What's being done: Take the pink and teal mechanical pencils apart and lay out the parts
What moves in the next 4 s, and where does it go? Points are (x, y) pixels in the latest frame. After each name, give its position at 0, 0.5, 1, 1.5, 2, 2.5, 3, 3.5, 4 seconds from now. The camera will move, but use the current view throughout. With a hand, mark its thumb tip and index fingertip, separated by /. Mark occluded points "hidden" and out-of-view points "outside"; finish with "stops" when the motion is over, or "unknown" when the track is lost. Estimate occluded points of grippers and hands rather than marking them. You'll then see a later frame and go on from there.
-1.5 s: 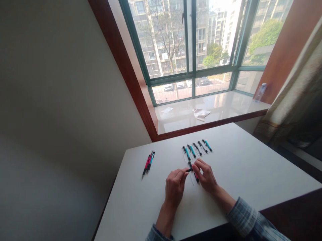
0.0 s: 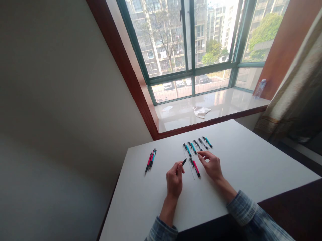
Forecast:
pink mechanical pencil (barrel): (181, 167) (181, 168) (181, 168) (179, 167) (189, 170) (189, 168) (185, 168) stops
black pencil grip: (184, 162) (185, 163) (185, 162) (182, 160) (193, 167) (192, 165) (187, 163) (184, 160) (184, 160)
left hand: (182, 165)/(185, 165) (183, 165)/(186, 165) (182, 165)/(186, 165) (182, 166)/(182, 163) (192, 171)/(193, 169) (188, 168)/(192, 172) (188, 168)/(191, 170) (185, 167)/(189, 171) (184, 168)/(189, 172)
right hand: (199, 155)/(197, 154) (198, 159)/(198, 158) (197, 157)/(196, 158) (198, 158)/(197, 156) (193, 163)/(203, 170) (193, 162)/(195, 165) (188, 163)/(185, 152) (185, 162)/(184, 149) (183, 163)/(183, 150)

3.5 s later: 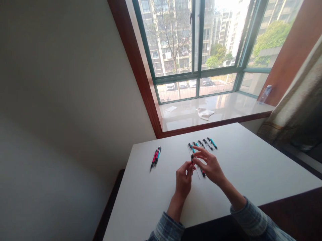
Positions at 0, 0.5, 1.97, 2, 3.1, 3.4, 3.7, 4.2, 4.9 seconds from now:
black pencil grip: (193, 157) (192, 157) (208, 159) (207, 159) (204, 158) stops
thin pencil lead tube: hidden hidden (191, 156) (190, 156) (191, 156) (191, 156) (191, 156) (190, 156) (195, 162)
right hand: (194, 159)/(193, 147) (192, 160)/(191, 148) (210, 163)/(208, 159) (209, 163)/(208, 159) (205, 162)/(205, 158) (205, 161)/(205, 159) (205, 162)/(204, 159) (205, 161)/(205, 159) (197, 162)/(195, 161)

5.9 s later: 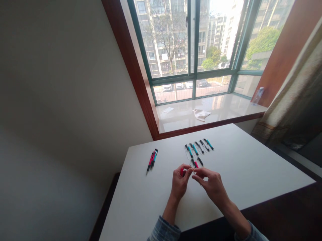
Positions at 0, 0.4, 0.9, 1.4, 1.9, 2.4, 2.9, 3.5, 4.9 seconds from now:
pink mechanical pencil (barrel): (182, 172) (175, 169) (173, 169) (174, 169) (174, 168) (174, 169) (175, 168) (183, 174) (178, 170)
thin pencil lead tube: (193, 171) (194, 171) (202, 170) stops
left hand: (193, 168)/(193, 172) (185, 163)/(185, 166) (182, 162)/(183, 165) (183, 162)/(183, 166) (183, 162)/(183, 165) (183, 162)/(183, 166) (184, 162)/(183, 166) (193, 169)/(193, 173) (183, 163)/(190, 165)
right hand: (193, 176)/(192, 172) (202, 178)/(201, 177) (203, 171)/(203, 169) (205, 174)/(204, 171) (204, 174)/(203, 173) (209, 165)/(204, 161) (208, 165)/(203, 161) (194, 173)/(187, 166) (202, 167)/(199, 166)

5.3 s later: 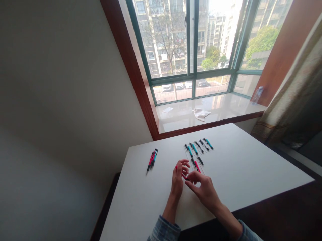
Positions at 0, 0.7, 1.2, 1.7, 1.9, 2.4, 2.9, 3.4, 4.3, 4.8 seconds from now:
pink mechanical pencil (barrel): (182, 173) (190, 168) (196, 164) (207, 156) (211, 163) (207, 166) (206, 165) (204, 165) (206, 167) (206, 167)
small pencil end cap: hidden hidden hidden (193, 168) (192, 169) (192, 169) (192, 169) (192, 169) (196, 171) (202, 157)
left hand: (181, 162)/(188, 162) (185, 163)/(185, 163) (193, 169)/(192, 168) (192, 168)/(190, 167) (192, 168)/(190, 168) (192, 168)/(190, 167) (192, 168)/(190, 168) (193, 168)/(190, 168) (197, 172)/(197, 173) (190, 165)/(190, 166)
right hand: (187, 181)/(187, 180) (197, 174)/(195, 171) (201, 160)/(200, 157) (213, 162)/(213, 160) (214, 168)/(216, 168) (210, 172)/(212, 172) (209, 172)/(208, 171) (208, 172)/(207, 172) (197, 173)/(196, 170) (204, 158)/(202, 158)

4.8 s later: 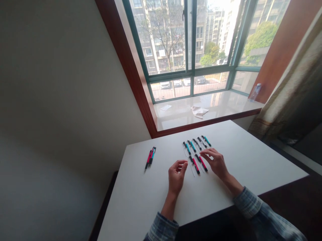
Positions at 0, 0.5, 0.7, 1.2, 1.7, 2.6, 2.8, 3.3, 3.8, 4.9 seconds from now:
second pink mechanical pencil: (148, 159) (148, 159) (148, 159) (148, 159) (148, 159) (130, 169) (152, 159) (188, 163) (183, 161) (181, 153)
second small metal pencil tip: hidden hidden hidden hidden hidden hidden hidden hidden (188, 157) (188, 148)
left hand: (188, 163)/(189, 163) (186, 161)/(187, 164) (186, 162)/(187, 164) (185, 161)/(186, 164) (166, 166)/(165, 166) (127, 159)/(125, 158) (155, 155)/(154, 153) (191, 161)/(193, 159) (185, 161)/(187, 158) (183, 154)/(184, 150)
right hand: (202, 155)/(200, 155) (201, 160)/(199, 161) (201, 160)/(198, 161) (201, 160)/(199, 160) (202, 157)/(201, 157) (202, 156)/(201, 157) (203, 155)/(202, 157) (207, 152)/(211, 162) (207, 161)/(203, 152) (205, 153)/(208, 159)

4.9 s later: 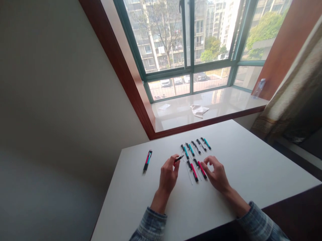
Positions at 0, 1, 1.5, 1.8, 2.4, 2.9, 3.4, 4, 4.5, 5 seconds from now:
second pink mechanical pencil: (177, 161) (185, 165) (185, 167) (185, 169) (184, 173) (180, 178) (175, 169) (174, 169) (176, 164) (178, 166)
second small metal pencil tip: (184, 155) (187, 159) (189, 161) (189, 162) (188, 162) (195, 154) (200, 154) (199, 156) (200, 159) hidden
left hand: (178, 162)/(180, 156) (187, 166)/(188, 164) (185, 163)/(188, 168) (185, 163)/(189, 169) (189, 168)/(189, 174) (184, 165)/(188, 172) (177, 163)/(181, 160) (177, 162)/(181, 158) (180, 161)/(182, 155) (184, 163)/(183, 164)
right hand: (203, 161)/(206, 167) (188, 161)/(193, 165) (190, 163)/(187, 162) (190, 164)/(188, 163) (190, 165)/(188, 162) (197, 155)/(196, 151) (203, 157)/(199, 152) (201, 159)/(199, 158) (201, 155)/(203, 155) (183, 159)/(196, 161)

